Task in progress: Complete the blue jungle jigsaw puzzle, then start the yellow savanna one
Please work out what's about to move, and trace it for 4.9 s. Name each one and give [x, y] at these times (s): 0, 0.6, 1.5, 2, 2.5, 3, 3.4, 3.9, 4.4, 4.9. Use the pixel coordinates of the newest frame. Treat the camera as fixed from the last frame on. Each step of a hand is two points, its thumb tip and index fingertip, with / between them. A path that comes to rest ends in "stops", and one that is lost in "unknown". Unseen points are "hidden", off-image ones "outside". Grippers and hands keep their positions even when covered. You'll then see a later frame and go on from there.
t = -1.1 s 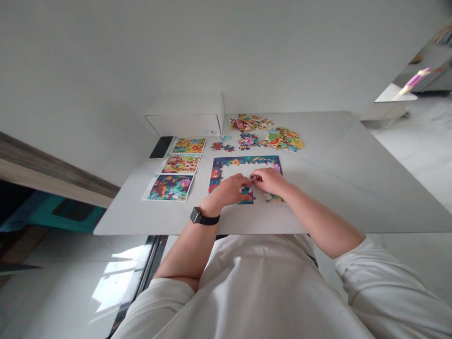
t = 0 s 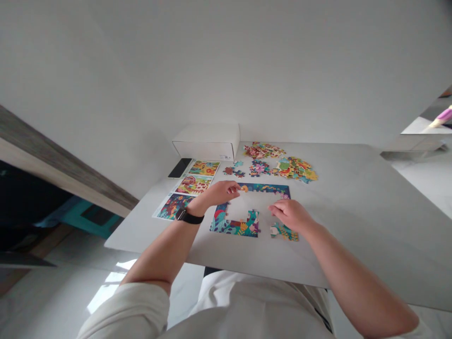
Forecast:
reddish-brown puzzle piece: [229, 170] [228, 170] [248, 187] [267, 199] [265, 201] [266, 202] [268, 203] [268, 199] [252, 193] [252, 199]
left hand: [238, 194]/[239, 192] [228, 177]/[229, 167] [250, 196]/[252, 180] [253, 203]/[255, 189] [240, 188]/[235, 199] [235, 189]/[238, 184] [238, 185]/[229, 200] [234, 193]/[236, 182] [247, 194]/[247, 191] [247, 199]/[247, 201]
right hand: [270, 207]/[275, 218] [277, 201]/[273, 202] [273, 200]/[269, 199] [269, 200]/[269, 200] [268, 202]/[268, 202] [268, 202]/[268, 202] [269, 201]/[267, 197] [268, 204]/[266, 193] [255, 195]/[254, 185] [257, 197]/[255, 192]

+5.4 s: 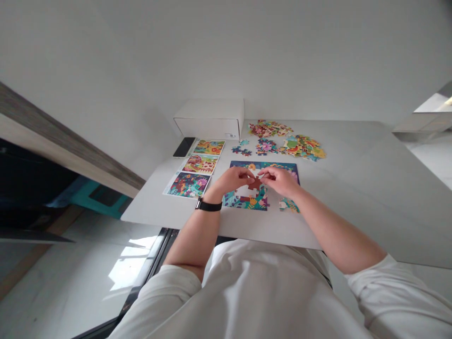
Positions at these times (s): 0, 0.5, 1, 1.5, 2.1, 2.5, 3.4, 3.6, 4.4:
reddish-brown puzzle piece: [254, 184] [249, 186] [242, 188] [245, 185] [240, 189] stops
left hand: [253, 181]/[254, 180] [245, 183]/[246, 185] [243, 182]/[243, 186] [246, 180]/[249, 175] [240, 183]/[245, 178] [238, 183]/[244, 178] [238, 191]/[235, 184] [236, 190]/[234, 184] [229, 150]/[229, 149]
right hand: [260, 180]/[257, 177] [259, 187]/[253, 183] [258, 186]/[253, 183] [249, 184]/[249, 179] [243, 189]/[244, 186] [244, 188]/[244, 186] [242, 191]/[243, 188] [242, 198]/[242, 190] [282, 169]/[280, 174]

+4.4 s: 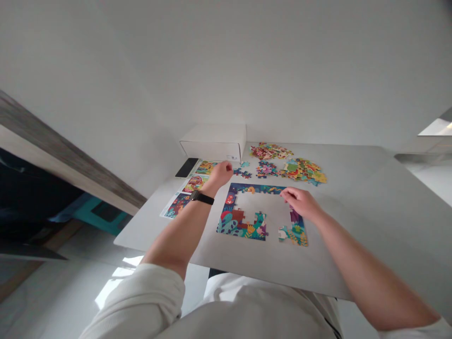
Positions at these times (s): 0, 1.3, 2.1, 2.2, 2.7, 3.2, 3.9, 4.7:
light turquoise puzzle piece: [244, 164] [271, 182] [278, 199] [277, 200] [276, 214] [274, 217] stops
left hand: [230, 173]/[231, 171] [272, 184]/[263, 185] [272, 198]/[268, 198] [273, 202]/[270, 200] [266, 202]/[267, 206] [266, 205]/[266, 204] [267, 217]/[268, 212] [269, 222]/[268, 213]
right hand: [283, 194]/[281, 199] [283, 191]/[281, 189] [279, 198]/[283, 200] [278, 200]/[281, 200] [274, 211]/[276, 209] [275, 215]/[273, 211] [275, 217]/[274, 214] [280, 222]/[281, 220]

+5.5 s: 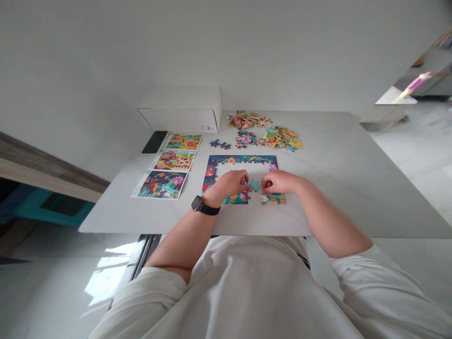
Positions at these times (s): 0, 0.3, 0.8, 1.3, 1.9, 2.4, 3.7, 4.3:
pink and purple puzzle piece: [244, 137] [244, 137] [244, 137] [244, 137] [244, 137] [245, 139] [256, 162] [256, 158]
left hand: [249, 189]/[247, 183] [249, 190]/[247, 183] [249, 180]/[245, 181] [232, 165]/[224, 166] [216, 162]/[219, 155] [218, 159]/[219, 150] [254, 161]/[251, 163] [255, 155]/[249, 156]
right hand: [264, 193]/[265, 192] [264, 193]/[264, 191] [266, 180]/[267, 180] [269, 160]/[272, 167] [257, 147]/[255, 137] [249, 144]/[246, 135] [262, 166]/[253, 151] [259, 159]/[260, 163]

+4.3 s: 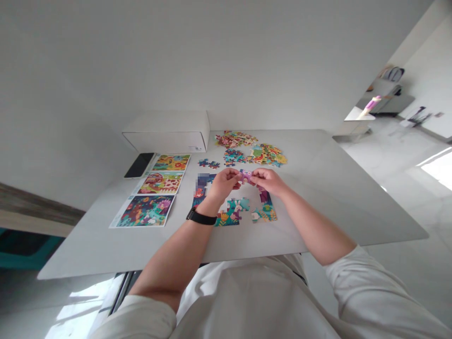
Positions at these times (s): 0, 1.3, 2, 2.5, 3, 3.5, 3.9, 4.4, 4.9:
pink and purple puzzle piece: [245, 177] [250, 182] [254, 184] stops
left hand: [244, 174]/[239, 175] [245, 185]/[249, 179] [249, 187]/[254, 185] [250, 188]/[253, 187] [250, 191]/[253, 187] [249, 194]/[252, 186] [250, 195]/[254, 186] [251, 194]/[254, 187] [245, 191]/[249, 183]
right hand: [248, 178]/[249, 181] [263, 172]/[260, 173] [261, 178]/[258, 180] [259, 184]/[254, 182] [257, 184]/[255, 183] [257, 184]/[254, 183] [257, 185]/[254, 183] [260, 188]/[254, 182] [261, 183]/[256, 179]

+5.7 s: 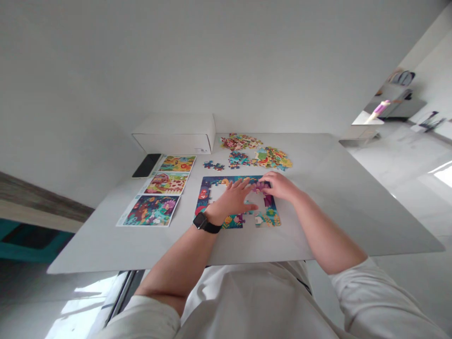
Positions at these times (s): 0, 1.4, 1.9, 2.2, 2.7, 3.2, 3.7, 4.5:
dark blue patterned puzzle piece: [234, 167] [234, 167] [233, 167] [234, 167] [244, 173] [241, 179] [248, 176] [243, 179]
left hand: [256, 208]/[256, 186] [260, 198]/[252, 205] [260, 202]/[253, 206] [255, 195]/[249, 203] [243, 170]/[242, 176] [238, 180]/[236, 180] [216, 163]/[215, 171] [238, 183]/[237, 177]
right hand: [263, 189]/[257, 183] [240, 170]/[238, 168] [238, 170]/[238, 170] [237, 171]/[239, 171] [247, 176]/[249, 177] [247, 179]/[247, 175] [251, 175]/[252, 173] [248, 180]/[248, 174]

